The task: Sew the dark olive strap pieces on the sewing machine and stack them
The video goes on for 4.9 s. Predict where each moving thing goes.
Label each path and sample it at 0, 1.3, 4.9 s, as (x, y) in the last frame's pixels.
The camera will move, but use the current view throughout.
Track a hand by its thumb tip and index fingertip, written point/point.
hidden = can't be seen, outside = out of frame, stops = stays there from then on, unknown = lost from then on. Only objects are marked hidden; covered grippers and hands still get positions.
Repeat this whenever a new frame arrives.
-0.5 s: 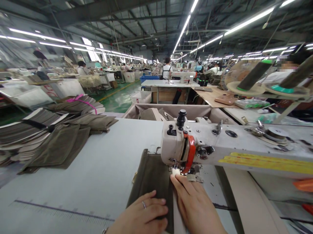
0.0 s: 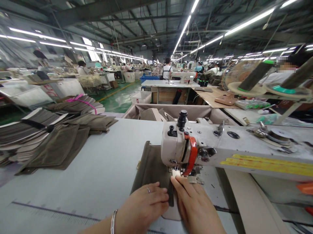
dark olive zippered fabric piece: (152, 170) (153, 149) hidden
dark olive zippered fabric piece: (56, 146) (56, 146) (87, 184)
beige rounded panel: (173, 201) (169, 174) hidden
beige rounded panel: (253, 203) (253, 203) (169, 202)
left hand: (167, 214)/(172, 209) (166, 172)/(168, 175) (92, 184)/(106, 176)
right hand: (183, 195)/(173, 179) (184, 195)/(173, 177) (183, 197)/(173, 192)

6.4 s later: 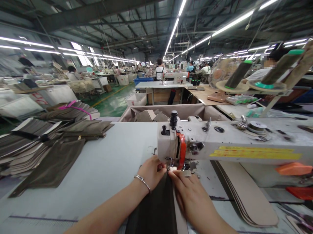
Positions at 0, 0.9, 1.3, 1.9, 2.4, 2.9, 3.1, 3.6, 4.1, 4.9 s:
dark olive zippered fabric piece: (155, 208) (152, 200) (151, 191) (151, 173) (150, 160) (149, 151) (150, 151) (149, 150) (148, 150) hidden
beige rounded panel: (179, 216) (178, 210) (178, 209) (173, 198) (170, 184) (167, 173) (167, 173) (166, 172) (167, 173) hidden
beige rounded panel: (247, 192) (247, 192) (247, 192) (247, 192) (247, 192) (247, 192) (247, 192) (247, 192) (247, 192) (246, 185)
left hand: (163, 169)/(166, 170) (167, 217)/(173, 202) unknown
right hand: (179, 188)/(170, 174) (181, 191)/(170, 178) (180, 190)/(170, 178) (180, 191)/(170, 177) (180, 191)/(170, 177) (179, 189)/(170, 174) (179, 189)/(170, 173) (179, 188)/(170, 173) (179, 189)/(170, 175) (238, 192)/(245, 175)

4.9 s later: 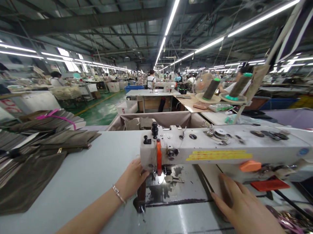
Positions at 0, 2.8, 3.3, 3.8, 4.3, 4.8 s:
dark olive zippered fabric piece: (27, 182) (27, 182) outside outside (132, 220) (137, 213)
beige rounded panel: (218, 184) (156, 205) (154, 204) (152, 204) (159, 222) (162, 222)
left hand: (147, 169)/(152, 165) (150, 201)/(158, 188) (67, 165)/(63, 164) (101, 195)/(104, 181) (145, 182)/(149, 181) (149, 179)/(152, 181)

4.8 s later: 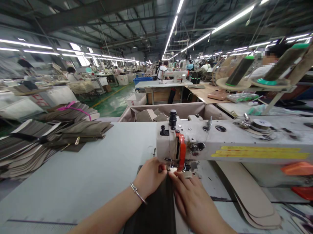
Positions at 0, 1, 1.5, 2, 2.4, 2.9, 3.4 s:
dark olive zippered fabric piece: (154, 207) (156, 209) (150, 195) (151, 184) (152, 175) (150, 164) (149, 152)
beige rounded panel: (180, 218) (178, 217) (179, 215) (179, 213) (177, 209) (173, 193) (167, 177)
left hand: (163, 171)/(166, 174) (166, 182)/(172, 179) unknown

